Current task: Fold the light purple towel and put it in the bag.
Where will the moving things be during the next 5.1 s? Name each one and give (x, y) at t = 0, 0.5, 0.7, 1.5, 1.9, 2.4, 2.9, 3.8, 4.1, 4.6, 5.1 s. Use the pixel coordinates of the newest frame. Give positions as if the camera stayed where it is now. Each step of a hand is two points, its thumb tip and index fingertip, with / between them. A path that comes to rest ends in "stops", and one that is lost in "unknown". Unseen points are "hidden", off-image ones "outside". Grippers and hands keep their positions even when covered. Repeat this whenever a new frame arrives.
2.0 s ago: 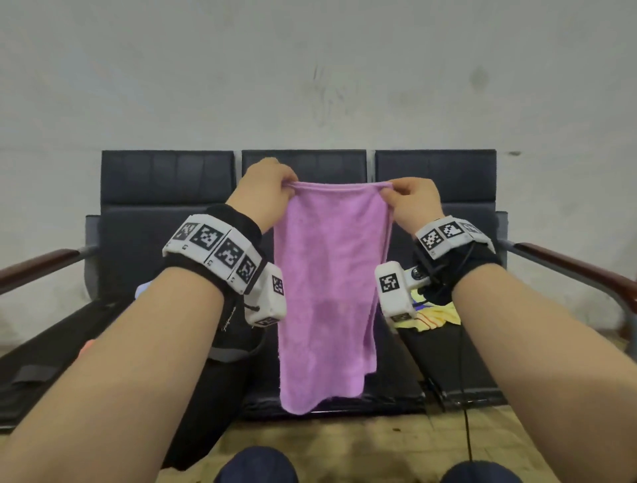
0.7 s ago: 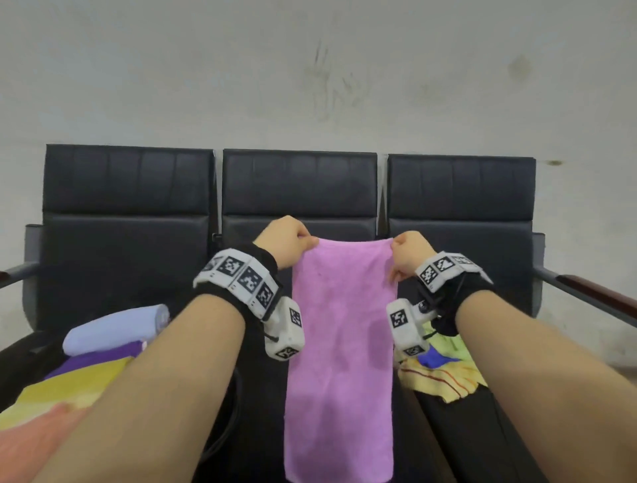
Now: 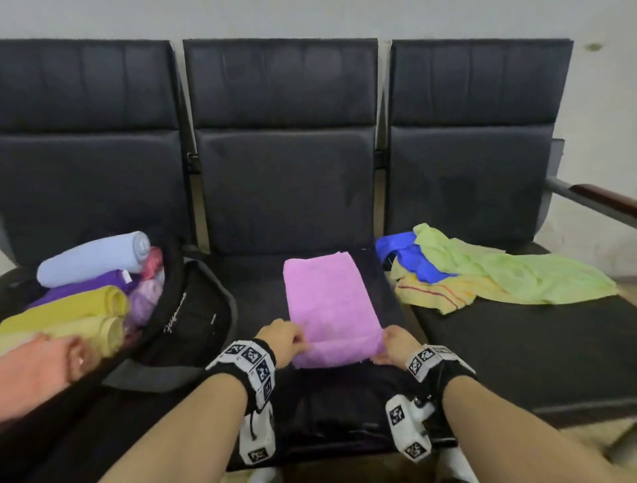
light purple towel: (331, 310) (334, 317) (334, 319) (331, 321) (331, 318) (332, 320) (332, 318) (331, 334) (331, 333) (332, 350) (333, 354)
left hand: (308, 346)/(301, 347) (303, 352)/(304, 358) (305, 357)/(306, 356) (297, 363)/(296, 359) (301, 362)/(300, 362) (299, 365)/(307, 365) (301, 368)/(304, 363) (300, 361)/(300, 363) (296, 379)/(302, 364) (296, 361)/(295, 371) (290, 369)/(307, 365)
right hand: (382, 336)/(376, 336) (391, 345)/(385, 349) (390, 345)/(386, 350) (386, 349)/(378, 350) (384, 346)/(379, 351) (381, 355)/(375, 358) (383, 355)/(374, 345) (369, 361)/(376, 366) (376, 371)/(369, 355) (375, 351)/(383, 351) (360, 354)/(370, 361)

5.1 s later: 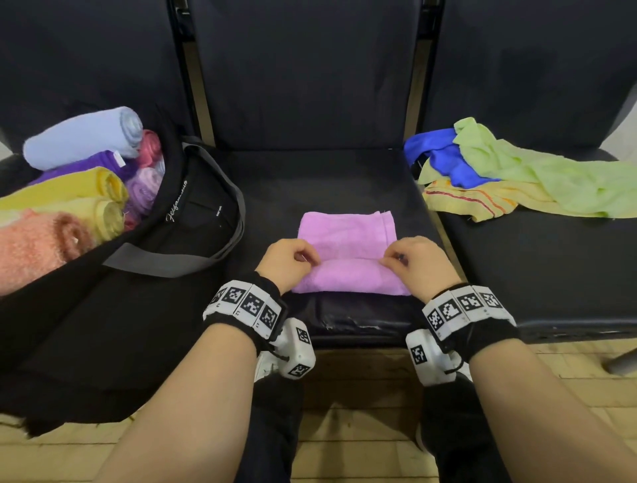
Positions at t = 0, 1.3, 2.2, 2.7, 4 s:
light purple towel: (348, 255) (353, 269) (347, 268) (347, 264) (270, 279)
left hand: (302, 267)/(320, 264) (320, 257)/(316, 259) (307, 250)/(309, 249) (318, 270)/(316, 250) (186, 280)/(201, 229)
right hand: (378, 257)/(389, 265) (396, 261)/(387, 261) (396, 256)/(390, 255) (383, 282)/(374, 245) (352, 289)/(353, 240)

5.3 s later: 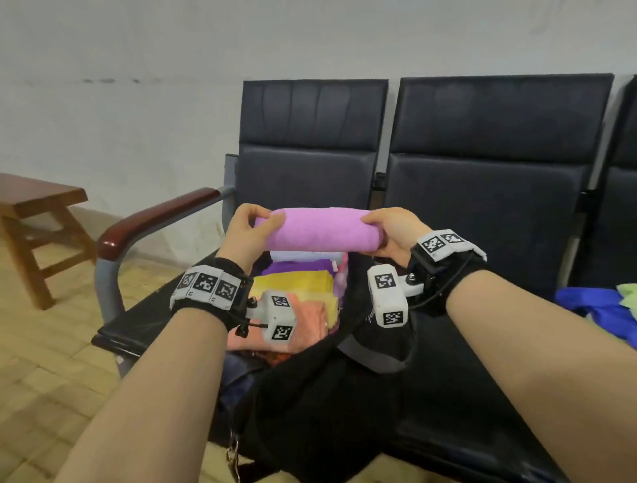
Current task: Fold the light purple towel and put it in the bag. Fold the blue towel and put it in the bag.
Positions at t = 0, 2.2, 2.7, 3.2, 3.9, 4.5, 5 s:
light purple towel: (320, 230) (291, 257) stops
blue towel: (599, 307) (599, 307) (599, 307) (599, 307) outside outside outside
right hand: (360, 223)/(360, 219) (487, 302)/(495, 310) outside outside outside outside outside

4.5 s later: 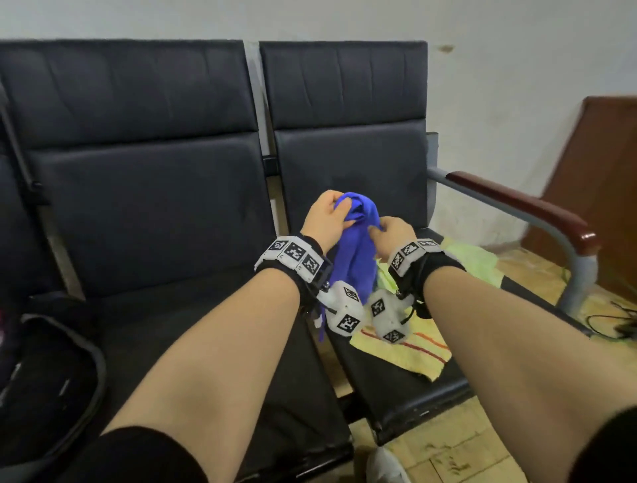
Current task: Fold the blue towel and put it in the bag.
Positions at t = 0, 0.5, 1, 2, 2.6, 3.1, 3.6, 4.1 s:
blue towel: (354, 249) (244, 300) (147, 324) (144, 237) (200, 382) (208, 407) (218, 385) (210, 390)
left hand: (346, 198)/(349, 202) (187, 132)/(197, 161) (12, 151)/(10, 191) outside/(14, 170) (97, 346)/(87, 376) (120, 370)/(98, 400) (132, 364)/(116, 375) (146, 400)/(140, 407)
right hand: (367, 227)/(368, 238) (243, 186)/(260, 184) (244, 222)/(253, 215) (262, 152)/(259, 148) (297, 323)/(311, 323) (298, 351)/(312, 353) (281, 317)/(292, 314) (279, 341)/(281, 336)

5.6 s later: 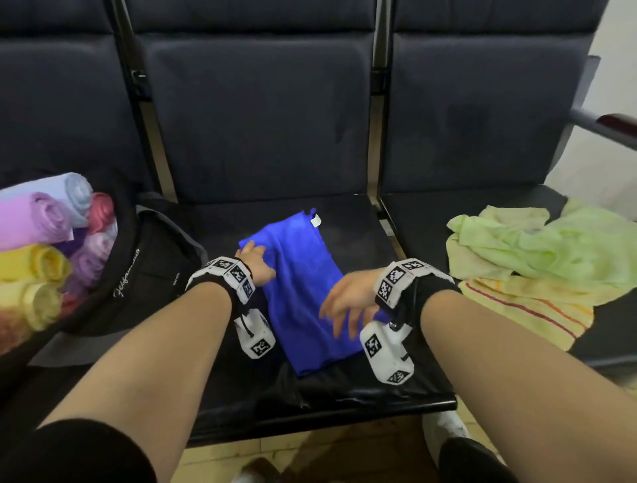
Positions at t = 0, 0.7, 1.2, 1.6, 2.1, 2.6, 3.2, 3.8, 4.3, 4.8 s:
blue towel: (304, 291) (299, 294) (291, 292) (286, 288) (286, 295) (288, 305) (285, 306) (290, 312) (291, 303) (294, 320)
left hand: (271, 274)/(262, 248) (283, 338)/(274, 329) (275, 355)/(276, 344) (259, 326)/(255, 329) (236, 314)/(234, 318) (228, 340)/(232, 338) (239, 349)/(244, 342) (240, 344)/(241, 334) (247, 336)/(250, 334) (248, 339)/(248, 325)
right hand: (331, 318)/(328, 323) (352, 345)/(342, 336) (298, 387)/(325, 350) (334, 358)/(329, 344) (323, 325)/(327, 313) (337, 335)/(347, 323) (326, 352)/(325, 347) (341, 333)/(338, 317) (335, 331)/(333, 321) (345, 332)/(342, 313)

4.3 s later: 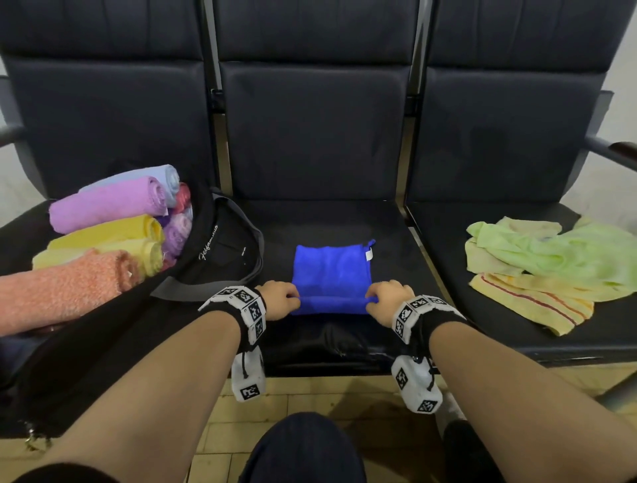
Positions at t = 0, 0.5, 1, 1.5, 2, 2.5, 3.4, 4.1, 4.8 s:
blue towel: (332, 280) (334, 294) (335, 296) (342, 302) (343, 306) (344, 307) (131, 205) (110, 225) (128, 214)
left hand: (297, 302)/(297, 302) (296, 305)/(297, 294) (298, 295)/(298, 292) (316, 318)/(315, 304) (310, 292)/(294, 287) (319, 298)/(302, 292) (69, 202)/(53, 201) (66, 230)/(54, 235) (90, 191)/(99, 208)
right hand: (369, 302)/(367, 297) (377, 305)/(374, 291) (373, 298)/(375, 287) (369, 312)/(366, 304) (378, 293)/(398, 278) (366, 310)/(376, 299) (174, 195)/(162, 192) (141, 212)/(146, 208) (165, 203)/(189, 210)

